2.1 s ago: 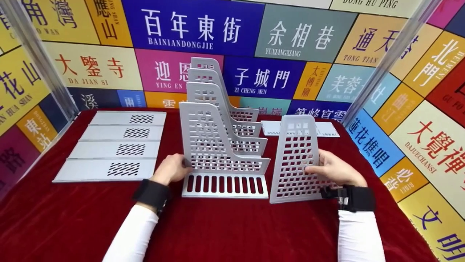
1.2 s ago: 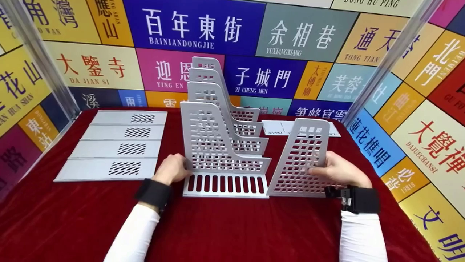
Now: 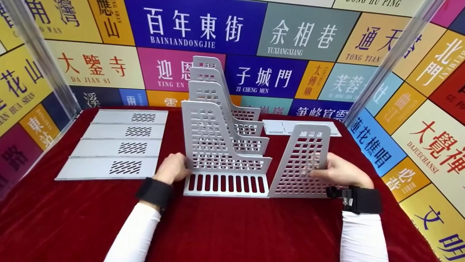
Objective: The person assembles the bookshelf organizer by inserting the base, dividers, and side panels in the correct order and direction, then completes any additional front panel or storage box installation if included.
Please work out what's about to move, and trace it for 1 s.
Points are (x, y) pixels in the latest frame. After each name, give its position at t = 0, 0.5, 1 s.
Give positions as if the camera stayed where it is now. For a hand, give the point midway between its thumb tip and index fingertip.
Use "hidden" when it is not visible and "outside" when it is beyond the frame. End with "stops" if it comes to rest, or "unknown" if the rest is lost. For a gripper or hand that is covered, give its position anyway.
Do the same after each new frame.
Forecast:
grey perforated side panel: (302, 164) (287, 165) (250, 169)
right hand: (310, 167) (297, 168) (261, 168)

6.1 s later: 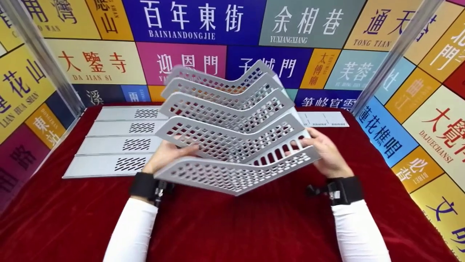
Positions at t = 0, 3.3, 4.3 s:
grey perforated side panel: (234, 177) (304, 190) (310, 190)
grey slotted rack with perforated dividers: (231, 120) (285, 133) (293, 135)
left hand: (203, 141) (224, 173) (230, 173)
right hand: (300, 130) (323, 147) (330, 140)

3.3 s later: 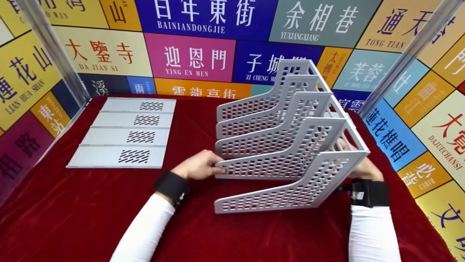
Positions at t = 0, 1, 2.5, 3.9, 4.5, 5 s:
grey perforated side panel: (309, 191) (315, 191) (338, 193) stops
grey slotted rack with perforated dividers: (292, 132) (301, 134) (322, 136) stops
left hand: (229, 169) (235, 170) (101, 158) (94, 163) stops
right hand: (330, 148) (338, 141) (357, 151) stops

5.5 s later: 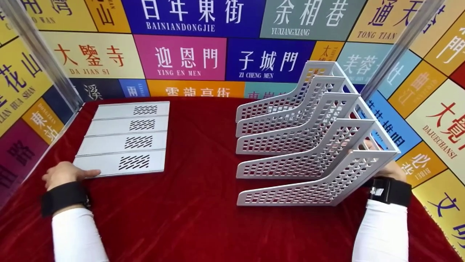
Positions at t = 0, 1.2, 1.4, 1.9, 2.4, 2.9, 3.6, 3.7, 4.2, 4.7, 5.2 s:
grey perforated side panel: (333, 186) (333, 186) (332, 186) (336, 185) (344, 186) (352, 186) (346, 185) stops
grey slotted rack with perforated dividers: (315, 131) (315, 131) (315, 131) (316, 130) (326, 130) (336, 129) (332, 129) stops
flat grey four-section vented panel: (126, 135) (127, 136) (126, 134) (139, 119) (186, 119) (218, 146) (217, 150) stops
left hand: (88, 169) (85, 171) (94, 168) (108, 132) (152, 133) (187, 171) (183, 177) (183, 176) (207, 173) (214, 184) (213, 186)

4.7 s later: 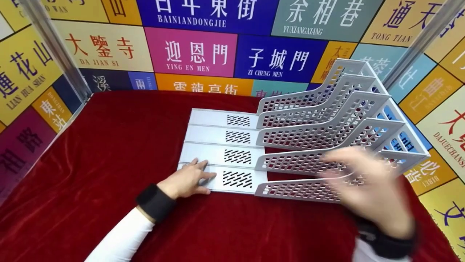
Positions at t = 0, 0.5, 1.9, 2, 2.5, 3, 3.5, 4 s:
right hand: (330, 155) (282, 185) (274, 172) (275, 158) (275, 146) (274, 141) stops

